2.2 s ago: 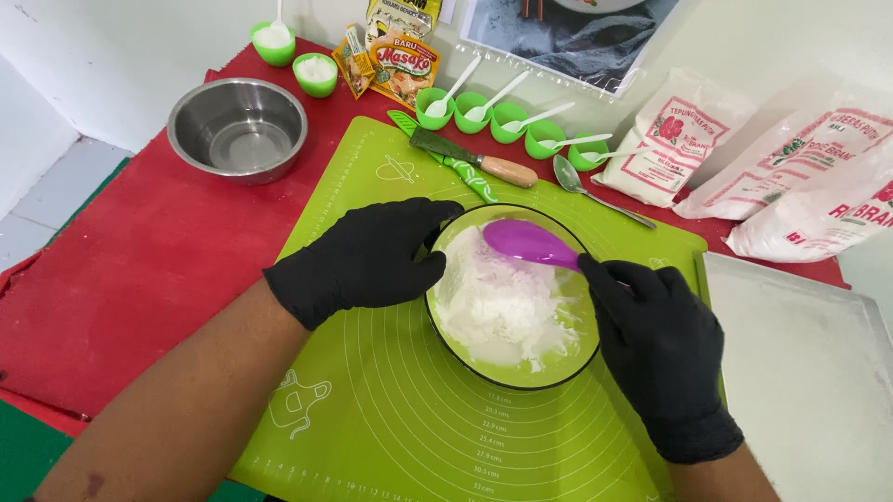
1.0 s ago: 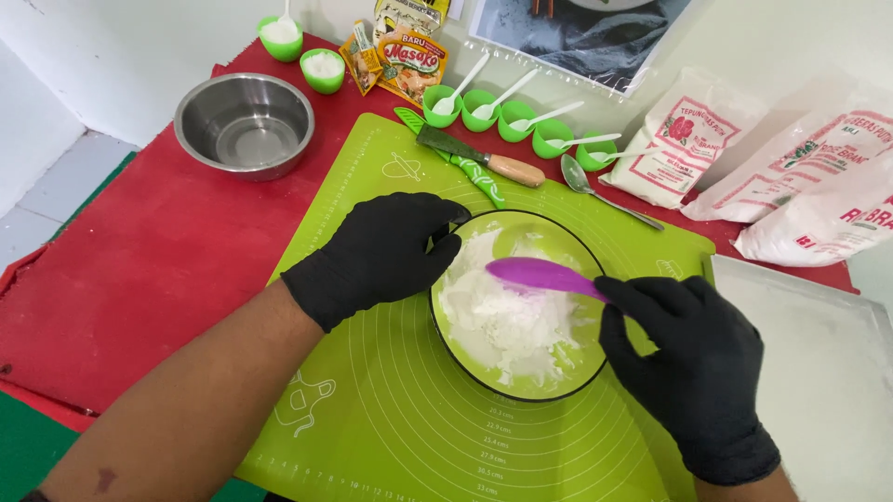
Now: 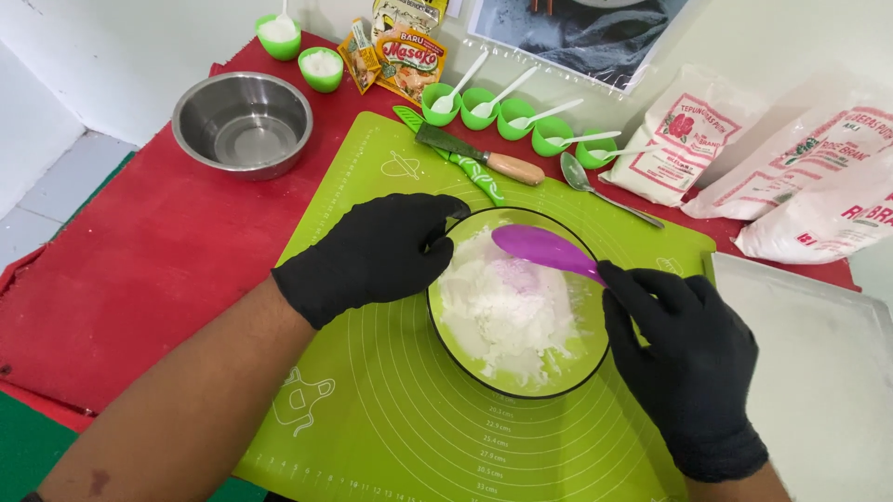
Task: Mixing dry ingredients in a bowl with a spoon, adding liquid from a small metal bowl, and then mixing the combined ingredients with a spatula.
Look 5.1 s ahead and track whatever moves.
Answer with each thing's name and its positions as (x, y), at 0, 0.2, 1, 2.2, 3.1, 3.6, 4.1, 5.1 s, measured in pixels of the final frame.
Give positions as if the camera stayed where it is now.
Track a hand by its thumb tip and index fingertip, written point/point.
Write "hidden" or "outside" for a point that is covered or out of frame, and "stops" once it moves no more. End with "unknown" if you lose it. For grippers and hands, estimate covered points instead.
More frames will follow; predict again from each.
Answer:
purple plastic spoon: (551, 250) (538, 262) (534, 254) (547, 257) (563, 260) (555, 269) (549, 269) (547, 258)
left hand: (444, 244)/(463, 213) (446, 236)/(468, 208) (443, 251)/(466, 211) (440, 251)/(471, 210) (444, 245)/(465, 216) (440, 253)/(462, 233) (441, 237)/(453, 208) (431, 266)/(453, 232)
right hand: (621, 286)/(602, 262) (603, 297)/(582, 270) (599, 296)/(580, 260) (618, 292)/(597, 267) (634, 293)/(610, 269) (620, 302)/(603, 279) (618, 296)/(600, 279) (612, 289)/(595, 265)

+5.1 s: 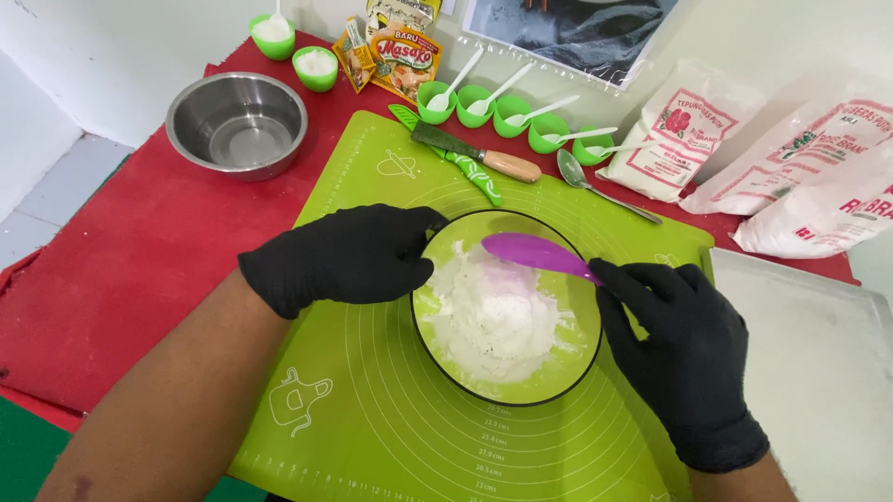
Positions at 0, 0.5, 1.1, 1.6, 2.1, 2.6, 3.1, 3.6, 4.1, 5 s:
purple plastic spoon: (544, 255) (550, 250) (551, 251) (542, 307) (534, 304) (557, 316) (542, 330) (553, 298) (537, 322) (556, 332)
left hand: (428, 264)/(450, 230) (438, 259)/(442, 242) (434, 259)/(460, 234) (441, 241)/(453, 223) (441, 242)/(456, 225) (442, 242)/(459, 220) (447, 235)/(456, 208) (446, 240)/(468, 211) stops
right hand: (609, 285)/(592, 261) (611, 283)/(597, 257) (609, 288)/(594, 264) (614, 313)/(595, 307) (602, 322)/(592, 321) (634, 337)/(618, 322) (612, 339)/(595, 331) (636, 314)/(614, 300) (607, 332)/(594, 332) (633, 334)/(612, 332)

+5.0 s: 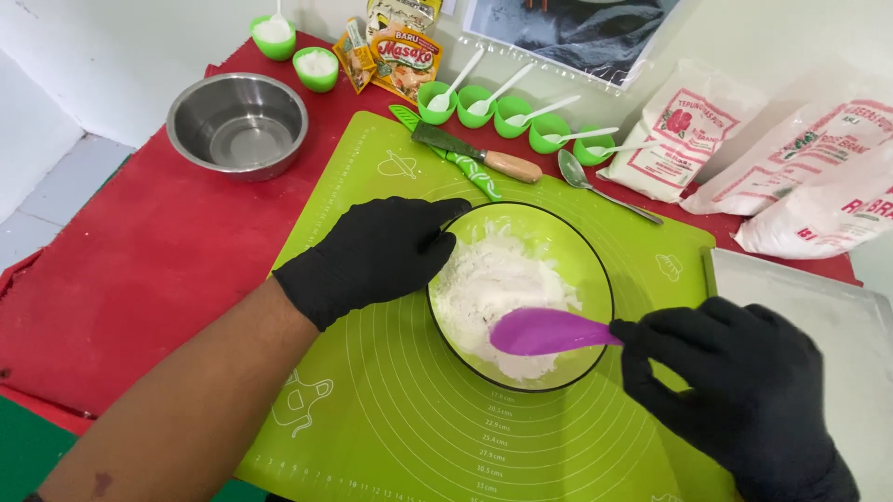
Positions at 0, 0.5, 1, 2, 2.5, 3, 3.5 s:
purple plastic spoon: (557, 332) (565, 246) (581, 310) (543, 315) (560, 300) (593, 351) (561, 298)
left hand: (448, 238)/(469, 209) (445, 241)/(466, 205) (444, 232)/(464, 202) (443, 236)/(465, 211) (438, 240)/(461, 212) (434, 241)/(454, 215) (433, 253)/(450, 199)
right hand: (634, 334)/(612, 331) (619, 289)/(607, 262) (664, 326)/(646, 311) (615, 343)/(596, 328) (631, 330)/(612, 315) (668, 371)/(646, 351) (636, 344)/(611, 312)

